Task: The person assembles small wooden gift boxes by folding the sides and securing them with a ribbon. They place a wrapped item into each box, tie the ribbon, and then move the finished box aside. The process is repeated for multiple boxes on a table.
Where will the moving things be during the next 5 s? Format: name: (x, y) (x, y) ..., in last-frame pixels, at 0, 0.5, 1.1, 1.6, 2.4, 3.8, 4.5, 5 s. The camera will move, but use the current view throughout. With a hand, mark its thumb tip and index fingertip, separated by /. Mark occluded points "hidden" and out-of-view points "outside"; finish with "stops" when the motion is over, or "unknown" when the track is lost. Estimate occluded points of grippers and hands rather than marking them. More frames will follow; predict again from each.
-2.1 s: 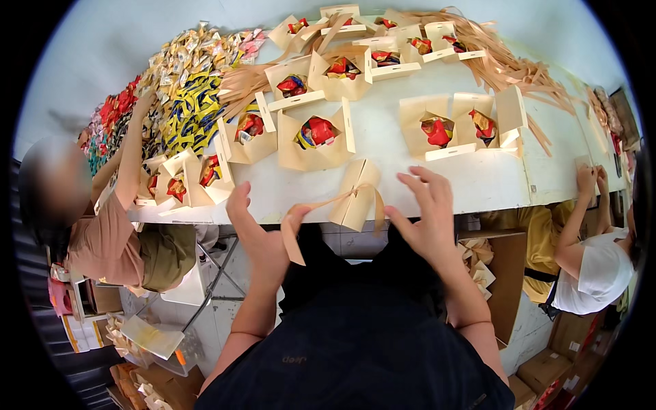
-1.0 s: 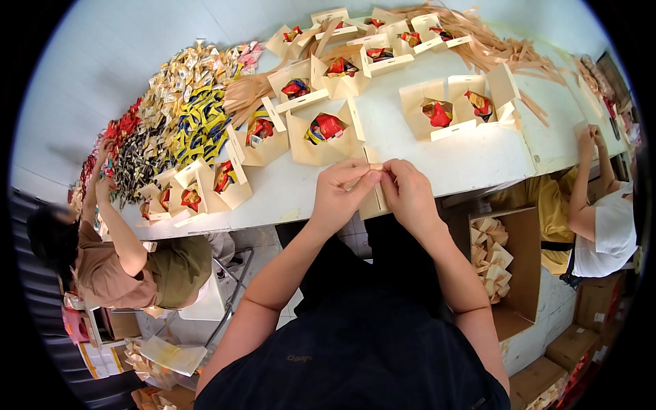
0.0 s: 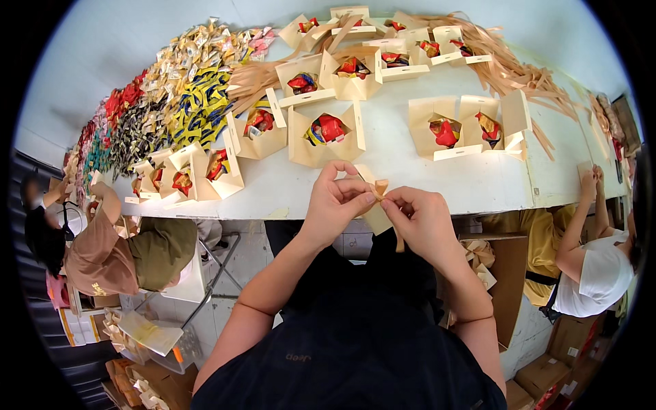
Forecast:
tan ribbon: (380, 190) (377, 197) (378, 200) (372, 201) (372, 200) hidden hidden hidden
cream gift box: (325, 134) (325, 134) (325, 134) (325, 134) (325, 134) (323, 196) (320, 208) (329, 192)
left hand: (370, 192)/(355, 174) (364, 194)/(361, 176) (369, 196)/(374, 198) (368, 195)/(372, 196) (366, 196)/(369, 199) (306, 181)/(309, 166) (327, 210)/(329, 193) (337, 209)/(330, 193)
right hand: (387, 205)/(388, 204) (375, 204)/(375, 191) (380, 200)/(383, 195) (377, 201)/(375, 194) (383, 200)/(383, 195) (355, 213)/(351, 201) (332, 197)/(335, 190) (243, 94)/(241, 78)

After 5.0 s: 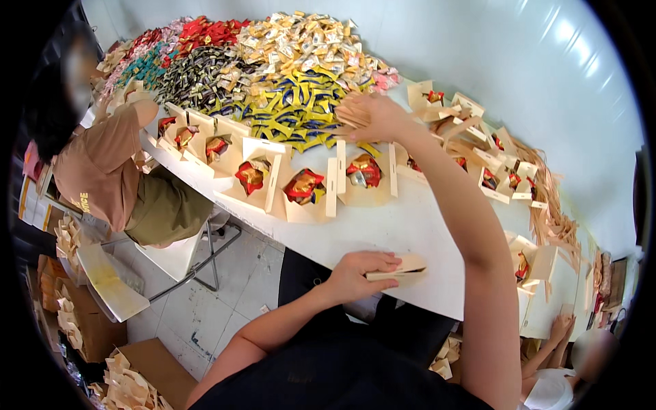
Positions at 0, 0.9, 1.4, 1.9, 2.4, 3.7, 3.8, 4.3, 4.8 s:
bunch of tan ribbons: (357, 115) (363, 94) (496, 89) (511, 141) (518, 191) (530, 245) stops
tan ribbon: hidden hidden hidden hidden hidden (390, 224) (390, 224) (417, 230) (419, 238)
left hand: (393, 284)/(393, 268) (392, 285)/(393, 267) (390, 282)/(391, 264) (392, 278)/(389, 263) (398, 269)/(394, 255) (401, 270)/(397, 255) (400, 271)/(396, 255) (399, 271)/(391, 258) (399, 272)/(397, 258)
right hand: (354, 126)/(358, 108) (369, 93)/(378, 87) (556, 69)/(550, 65) unknown

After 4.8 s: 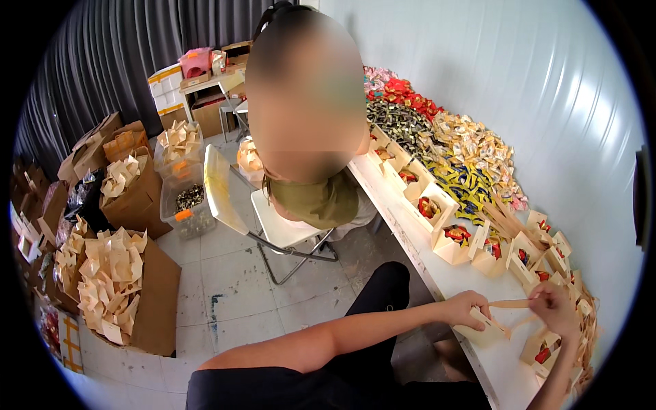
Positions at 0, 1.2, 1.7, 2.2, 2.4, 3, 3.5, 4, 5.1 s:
tan ribbon: (510, 304) hidden (476, 357) (487, 346) (487, 347) (488, 346) (481, 363) (472, 364) (487, 347)
tan ribbon: (523, 323) (537, 301) (537, 301) (537, 301) (537, 301) hidden hidden hidden hidden
left hand: (480, 331)/(483, 321) (476, 330)/(480, 321) (483, 339)/(488, 323) (482, 345)/(487, 332) stops

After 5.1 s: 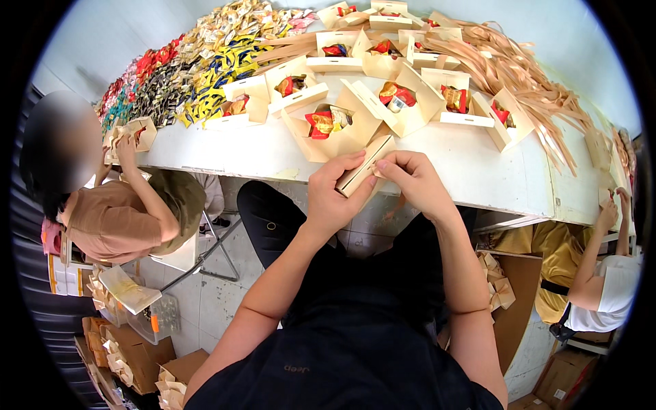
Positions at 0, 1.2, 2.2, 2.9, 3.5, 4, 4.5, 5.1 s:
cream gift box: (366, 167) (389, 185) (399, 175) (403, 175) (417, 180) (422, 177) (427, 182) (424, 182)
tan ribbon: (381, 172) (361, 164) (399, 144) (385, 119) (425, 167) (437, 150) (411, 148) (400, 137)
left hand: (371, 179)/(362, 158) (333, 148)/(339, 151) (380, 119)/(393, 130) (405, 125)/(418, 140) (431, 144)/(435, 150) (435, 148)/(431, 151) (435, 147)/(447, 118) (425, 137)/(432, 113)
right hand: (378, 162)/(377, 177) (379, 173)/(409, 186) (405, 142)/(413, 168) (452, 96)/(442, 113) (443, 178)/(445, 175) (436, 148)/(442, 145) (444, 126)/(432, 121) (442, 129)/(431, 131)

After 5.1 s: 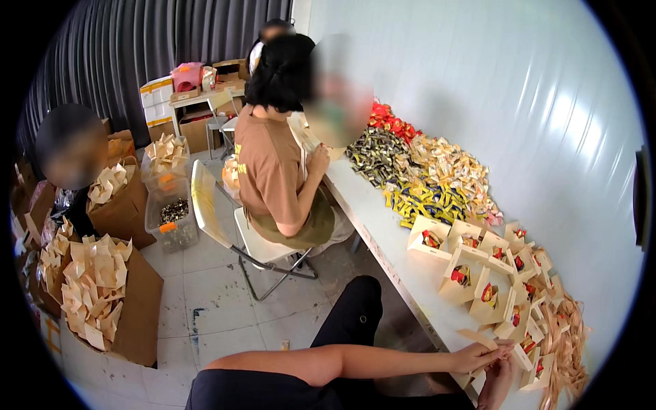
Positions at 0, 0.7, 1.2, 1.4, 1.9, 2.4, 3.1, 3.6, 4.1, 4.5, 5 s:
cream gift box: (474, 375) (477, 360) (471, 366) (470, 363) (477, 358) (479, 361) (471, 363) (473, 367) (468, 371) (470, 370) outside
tan ribbon: (486, 342) (486, 340) (489, 348) (487, 348) (483, 353) (487, 358) (489, 362) (488, 362) (485, 368) (481, 366) outside
left hand: (499, 352)/(511, 342) (487, 335)/(500, 339) (476, 357)/(500, 333) (485, 353)/(501, 342) (468, 306)/(471, 322) (474, 354)/(478, 344) (489, 362)/(496, 359) (487, 358)/(487, 348) (487, 361)/(488, 358) (481, 355)/(480, 358) (461, 312)/(456, 312)
right hand: (509, 353)/(502, 351) (512, 362)/(511, 359) (511, 357)/(503, 360) (509, 354)/(501, 355) (515, 368)/(505, 367) (490, 368)/(499, 365) (483, 363)/(479, 373) (486, 371)/(483, 374) (480, 365)/(482, 363) (490, 371)/(488, 370) unknown

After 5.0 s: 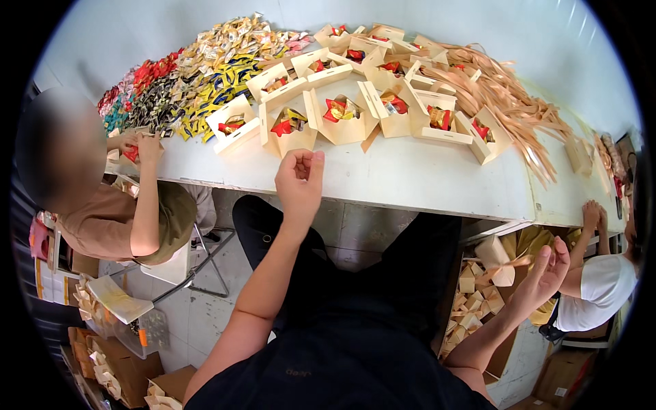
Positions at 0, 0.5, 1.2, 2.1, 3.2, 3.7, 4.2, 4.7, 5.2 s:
cream gift box: (342, 113) (340, 110) (319, 152) (369, 189) (371, 192) (383, 187) stops
tan ribbon: (370, 138) (365, 136) (363, 152) (444, 166) (457, 157) (459, 148) (455, 142) (462, 155) (448, 156)
left hand: (323, 155)/(320, 159) (326, 113)/(322, 129) (284, 158)/(285, 175) (349, 172)/(358, 157) (370, 186)/(374, 173) (377, 191)/(376, 175) (377, 191)/(370, 184) (370, 188)/(374, 176) (372, 195)/(369, 181)
right hand: (540, 244)/(545, 236) (371, 150)/(369, 141) (368, 149)/(368, 148) (399, 217)/(385, 205) (377, 190)/(382, 177) (388, 191)/(391, 174) (386, 192)/(387, 174) (394, 186)/(403, 164) (421, 182)/(428, 173)

